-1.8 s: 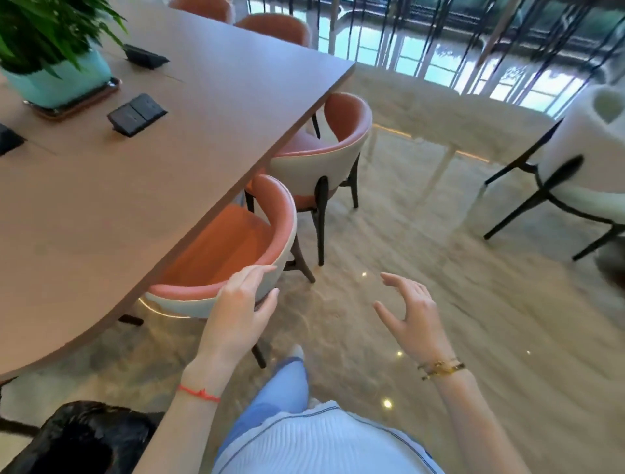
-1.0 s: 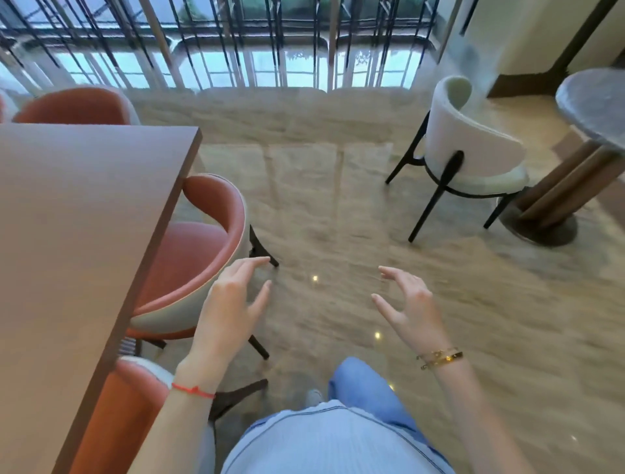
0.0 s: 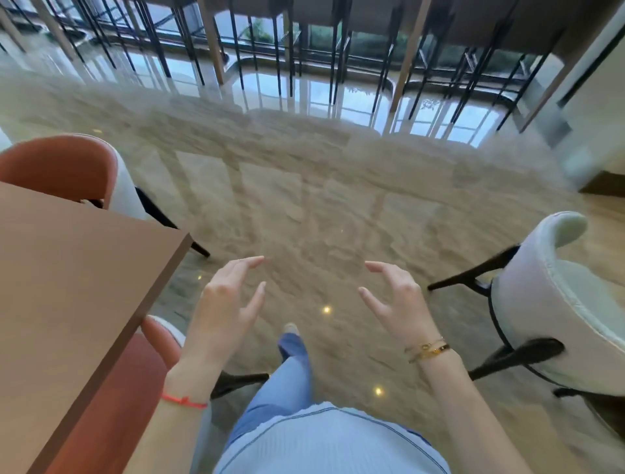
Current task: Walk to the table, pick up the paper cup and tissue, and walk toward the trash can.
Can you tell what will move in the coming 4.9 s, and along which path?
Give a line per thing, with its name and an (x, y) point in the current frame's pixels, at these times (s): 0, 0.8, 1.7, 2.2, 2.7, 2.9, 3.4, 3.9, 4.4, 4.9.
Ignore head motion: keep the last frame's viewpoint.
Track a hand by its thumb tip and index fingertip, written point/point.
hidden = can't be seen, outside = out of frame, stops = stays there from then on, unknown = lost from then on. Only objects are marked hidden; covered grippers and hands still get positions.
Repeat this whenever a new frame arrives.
left hand: (262, 286)/(263, 260) (240, 91)/(240, 81) (253, 9)/(252, 3) outside outside outside outside outside outside outside
right hand: (361, 290)/(366, 266) (304, 108)/(307, 100) (292, 18)/(294, 14) outside outside outside outside outside outside outside

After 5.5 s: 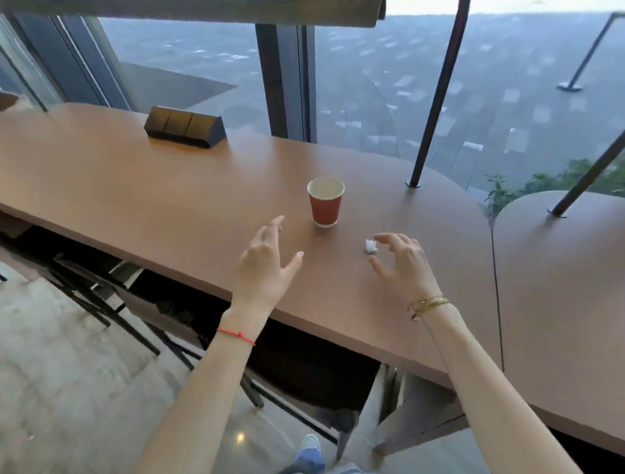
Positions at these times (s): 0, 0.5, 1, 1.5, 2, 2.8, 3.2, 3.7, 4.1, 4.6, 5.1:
red paper cup: (325, 202) (324, 200) (342, 215) (463, 346) outside hidden hidden hidden hidden hidden hidden
crumpled white tissue: (371, 246) (371, 244) (403, 274) outside hidden hidden hidden hidden hidden hidden hidden
left hand: (301, 251)/(279, 216) (331, 216)/(297, 166) (344, 231)/(332, 186) (463, 384)/(475, 315) outside unknown
right hand: (373, 259)/(375, 242) (366, 246)/(362, 241) (396, 270)/(389, 262) outside/(548, 470) unknown

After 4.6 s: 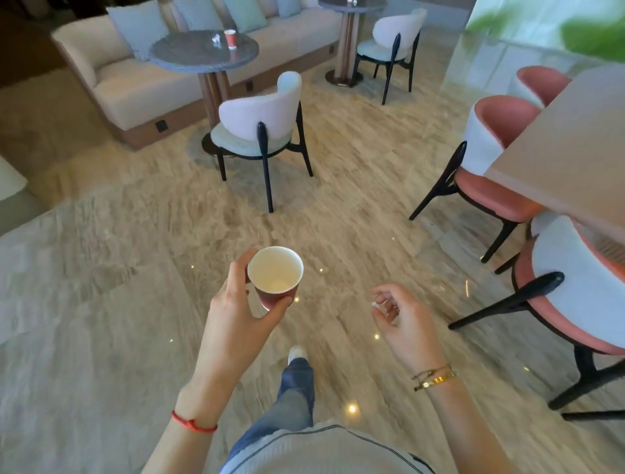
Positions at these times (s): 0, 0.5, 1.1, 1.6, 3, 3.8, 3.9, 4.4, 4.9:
red paper cup: (275, 277) (288, 128) (323, 60) (345, 35) outside outside outside outside (582, 19)
crumpled white tissue: (379, 306) (363, 176) (371, 97) (386, 70) (467, 21) (516, 13) (522, 14) (566, 18) (588, 37)
left hand: (291, 303)/(262, 255) (295, 147)/(283, 114) (328, 73)/(319, 50) (350, 42)/(343, 29) (445, 1)/outside outside outside outside (581, 21)/(585, 17)
right hand: (373, 310)/(371, 294) (357, 175)/(355, 161) (366, 93)/(366, 84) (382, 66)/(382, 59) (465, 18)/(467, 14) (515, 10)/(518, 7) (521, 12)/(524, 9) (566, 15)/(569, 13) (588, 33)/(591, 33)

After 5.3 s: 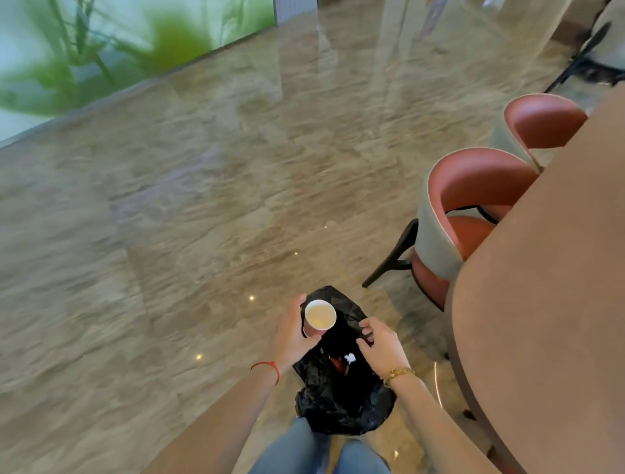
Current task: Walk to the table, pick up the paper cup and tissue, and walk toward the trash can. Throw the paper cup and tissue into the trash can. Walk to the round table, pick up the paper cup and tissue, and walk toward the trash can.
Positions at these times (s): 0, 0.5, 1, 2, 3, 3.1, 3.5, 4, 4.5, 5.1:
left hand: (324, 335)/(307, 297) (284, 337)/(279, 313) outside/(200, 472) unknown
right hand: (359, 339)/(359, 324) (366, 330)/(365, 308) (351, 396)/(340, 362) outside unknown

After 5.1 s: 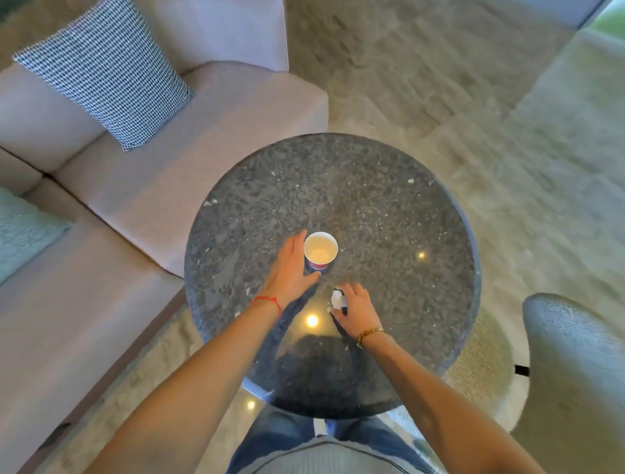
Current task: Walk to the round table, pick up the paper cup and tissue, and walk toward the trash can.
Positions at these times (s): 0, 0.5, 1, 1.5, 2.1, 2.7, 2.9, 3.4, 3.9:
red paper cup: (320, 252) (321, 251) (304, 281) (305, 372) outside outside outside outside outside
crumpled white tissue: (338, 299) (347, 291) (387, 308) (415, 451) outside outside outside outside outside
left hand: (321, 272)/(302, 233) (322, 265)/(312, 234) (308, 304)/(295, 262) (298, 423)/(299, 360) outside outside outside outside unknown
right hand: (331, 308)/(337, 288) (348, 292)/(345, 286) (386, 311)/(390, 298) (410, 459)/(419, 444) outside outside outside outside unknown

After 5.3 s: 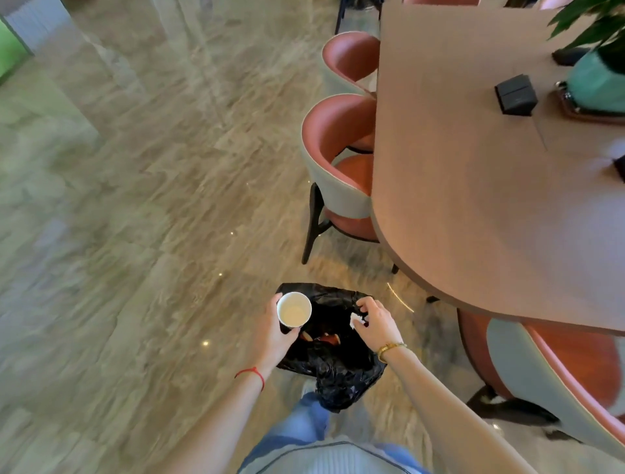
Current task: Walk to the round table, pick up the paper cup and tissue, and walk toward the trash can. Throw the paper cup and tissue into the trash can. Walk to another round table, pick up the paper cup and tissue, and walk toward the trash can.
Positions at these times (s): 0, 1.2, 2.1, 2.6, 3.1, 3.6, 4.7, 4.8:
left hand: (302, 331)/(283, 300) (415, 340)/(424, 321) outside outside unknown
right hand: (354, 317)/(358, 303) (516, 438)/(541, 418) outside unknown

